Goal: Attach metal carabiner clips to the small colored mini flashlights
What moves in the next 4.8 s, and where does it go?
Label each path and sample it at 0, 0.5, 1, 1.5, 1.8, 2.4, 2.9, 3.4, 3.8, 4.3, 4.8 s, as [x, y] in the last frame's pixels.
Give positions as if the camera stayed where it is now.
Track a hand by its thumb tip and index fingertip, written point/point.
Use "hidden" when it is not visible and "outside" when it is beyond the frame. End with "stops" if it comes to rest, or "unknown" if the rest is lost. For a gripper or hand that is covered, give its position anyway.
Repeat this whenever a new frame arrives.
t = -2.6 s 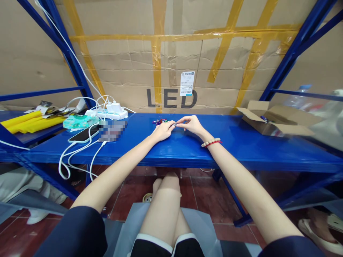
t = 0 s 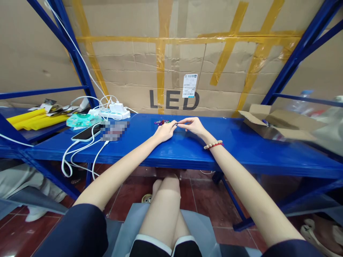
right hand: [177, 126]/[178, 124] [178, 127]/[180, 127] [177, 129]/[180, 129] [177, 129]/[180, 132] [176, 128]/[179, 131] [176, 126]/[178, 128] [177, 124]/[178, 126] [177, 123]/[178, 124] [181, 119]/[181, 120] [179, 122]/[179, 123] [178, 129]/[181, 130]

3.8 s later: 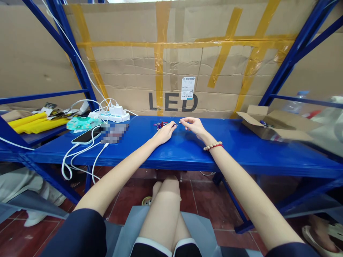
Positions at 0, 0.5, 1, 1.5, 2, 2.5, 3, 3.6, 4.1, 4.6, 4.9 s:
small metal carabiner clip: [180, 121] [179, 123] [180, 128] [179, 130] [180, 130] [177, 124] [178, 122] [178, 125] [178, 128] stops
right hand: [179, 121]/[180, 122] [178, 124]/[178, 124] [177, 131]/[180, 131] [176, 132]/[180, 133] [177, 128]/[180, 130] [177, 125]/[177, 127] [178, 123]/[177, 121] [176, 127]/[178, 125] [177, 128]/[179, 127] [175, 129]/[178, 131] [176, 129]/[178, 132]

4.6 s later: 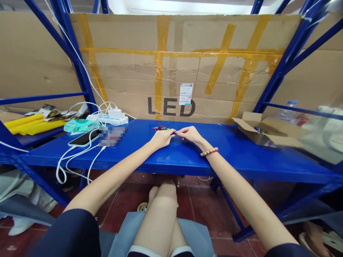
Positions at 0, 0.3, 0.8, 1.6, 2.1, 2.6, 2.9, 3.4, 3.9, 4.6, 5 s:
right hand: [173, 134]/[176, 136] [174, 134]/[176, 136] [175, 130]/[175, 127] [175, 132]/[176, 131] [175, 133]/[176, 133] [174, 134]/[176, 134] [173, 133]/[176, 134] [173, 134]/[176, 135] [174, 133]/[175, 134] [175, 133]/[177, 133] [175, 132]/[178, 133]

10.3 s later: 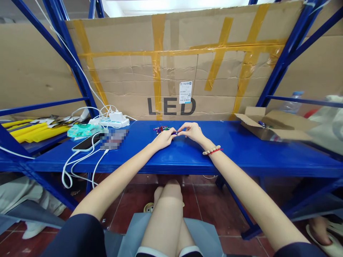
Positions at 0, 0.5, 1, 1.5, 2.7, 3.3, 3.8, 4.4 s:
right hand: [176, 132]/[178, 133] [175, 133]/[178, 134] [175, 131]/[178, 134] [175, 128]/[176, 126] [177, 131]/[179, 132] [176, 132]/[180, 135] [175, 131]/[179, 134] [177, 128]/[176, 126]

